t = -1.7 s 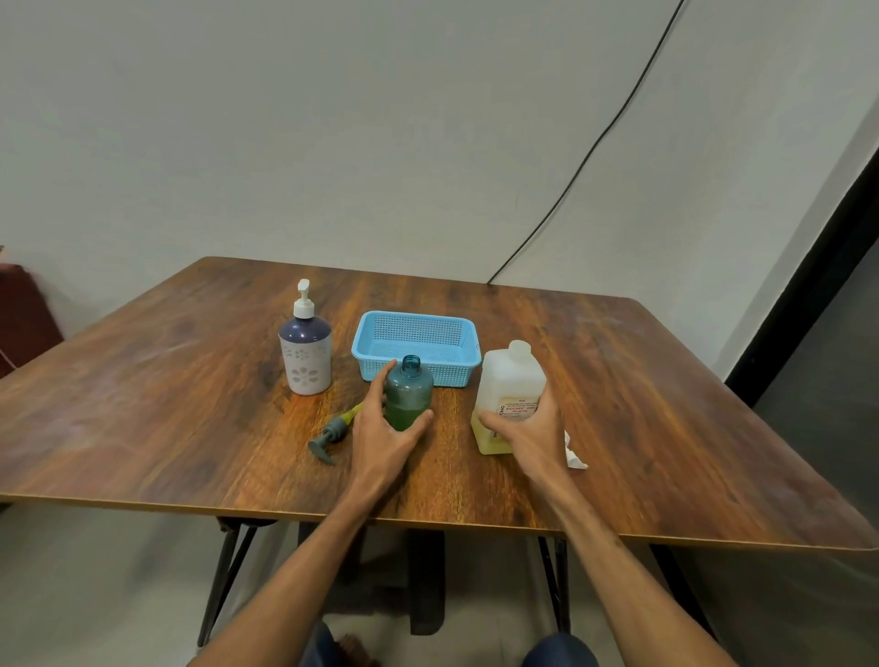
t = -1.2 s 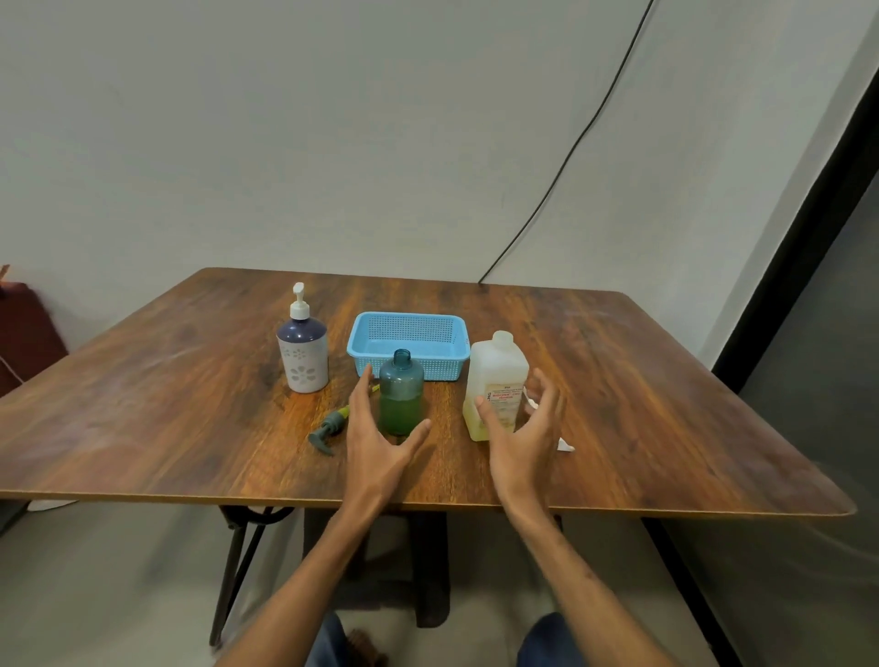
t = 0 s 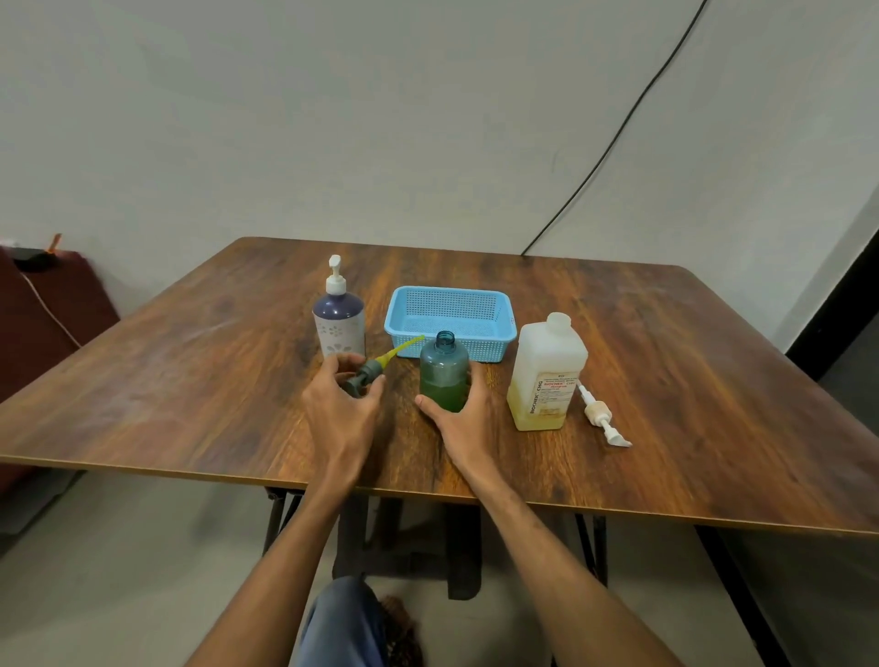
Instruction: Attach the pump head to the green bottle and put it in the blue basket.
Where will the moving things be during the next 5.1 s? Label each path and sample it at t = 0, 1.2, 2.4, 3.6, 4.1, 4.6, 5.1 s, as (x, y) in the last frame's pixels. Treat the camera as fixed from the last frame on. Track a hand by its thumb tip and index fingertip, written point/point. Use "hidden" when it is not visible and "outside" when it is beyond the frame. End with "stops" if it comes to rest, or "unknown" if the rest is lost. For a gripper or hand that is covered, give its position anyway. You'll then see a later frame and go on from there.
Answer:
dark green pump head: (367, 374) (403, 260) (445, 326) (449, 323) stops
left hand: (386, 375)/(364, 358) (419, 267)/(413, 244) (455, 340)/(447, 319) (466, 330)/(447, 315) (447, 332)/(439, 313) (444, 337)/(451, 315) (445, 339)/(454, 319)

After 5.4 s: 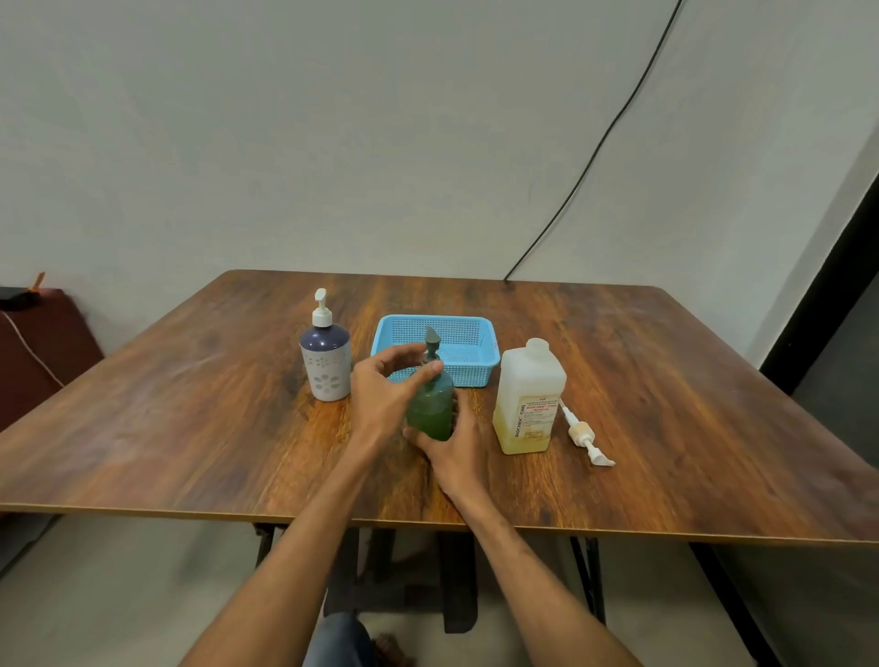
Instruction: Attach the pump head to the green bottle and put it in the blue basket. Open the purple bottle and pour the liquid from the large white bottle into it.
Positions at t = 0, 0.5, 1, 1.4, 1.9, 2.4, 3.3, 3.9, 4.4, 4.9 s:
green translucent bottle: (433, 403) (432, 405) (431, 403) (432, 402) (432, 404) (430, 402) (412, 314) (416, 329) (409, 332) (409, 332)
dark green pump head: (431, 349) (430, 354) (431, 353) (432, 353) (432, 354) (432, 357) (412, 278) (412, 301) stops
left hand: (438, 364)/(426, 347) (443, 371)/(426, 345) (439, 372)/(438, 353) (439, 371)/(432, 352) (446, 370)/(433, 351) (454, 426)/(422, 373) (437, 329)/(404, 302) (429, 354)/(403, 320) (416, 349)/(387, 310) (336, 362)/(299, 344)
right hand: (403, 427)/(441, 383) (403, 426)/(441, 380) (407, 425)/(442, 381) (408, 426)/(441, 381) (404, 424)/(441, 380) (410, 440)/(443, 390) (406, 440)/(437, 396) stops

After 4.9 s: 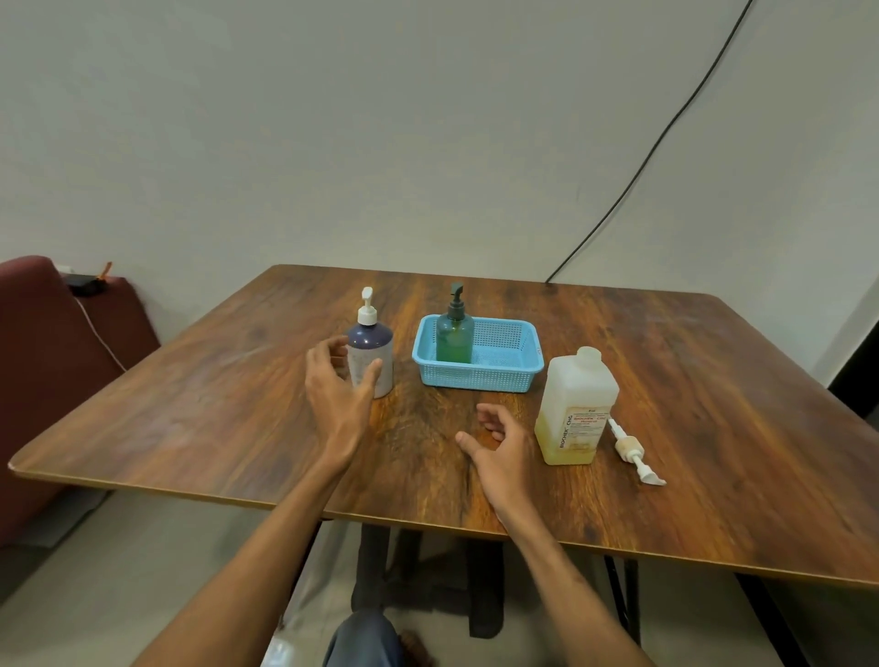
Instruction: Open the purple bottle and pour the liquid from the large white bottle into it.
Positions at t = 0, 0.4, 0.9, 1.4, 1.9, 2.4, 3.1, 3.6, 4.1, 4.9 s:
purple bottle with floral label: (369, 358) (370, 356) (379, 364) (454, 407) (475, 420) stops
white pump head with thin tube: (367, 311) (367, 311) (374, 314) (453, 352) (479, 369) (482, 367) (480, 368) (480, 371) (480, 366) (408, 311)
left hand: (380, 361)/(344, 341) (400, 359)/(346, 327) (405, 367)/(362, 328) (478, 417)/(440, 361) (496, 410)/(462, 354) (503, 381)/(477, 357) (503, 375)/(480, 347) (509, 380)/(483, 347) (486, 375)/(474, 354) (416, 319)/(396, 303)
right hand: (456, 432)/(474, 404) (456, 432)/(476, 402) (456, 431)/(477, 402) (450, 459)/(491, 400) (451, 450)/(486, 389) (452, 447)/(489, 388) (451, 447)/(490, 388) (455, 450)/(490, 393) stops

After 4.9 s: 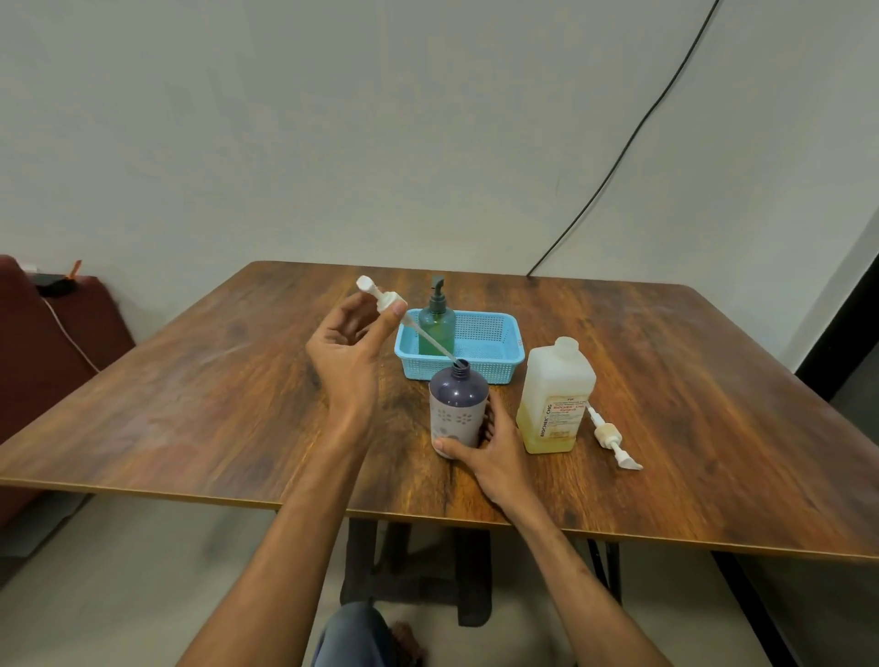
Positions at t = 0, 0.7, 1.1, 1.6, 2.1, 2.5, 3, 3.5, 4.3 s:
white pump head with thin tube: (387, 301) (356, 403) (364, 420) stops
large white bottle: (556, 397) (556, 397) (556, 397) (556, 397) (556, 397) (555, 392) (542, 369) (521, 350) (522, 346)
left hand: (396, 309)/(376, 294) (372, 395)/(363, 394) (379, 421)/(370, 412) (436, 430)/(410, 372) (497, 416)/(443, 364) stops
right hand: (434, 443)/(468, 384) (433, 441)/(469, 384) (434, 441)/(472, 384) (451, 437)/(488, 393) (531, 412)/(607, 389) (519, 413)/(569, 382) (526, 408)/(562, 356) (548, 396)/(544, 323) (564, 393)/(543, 323)

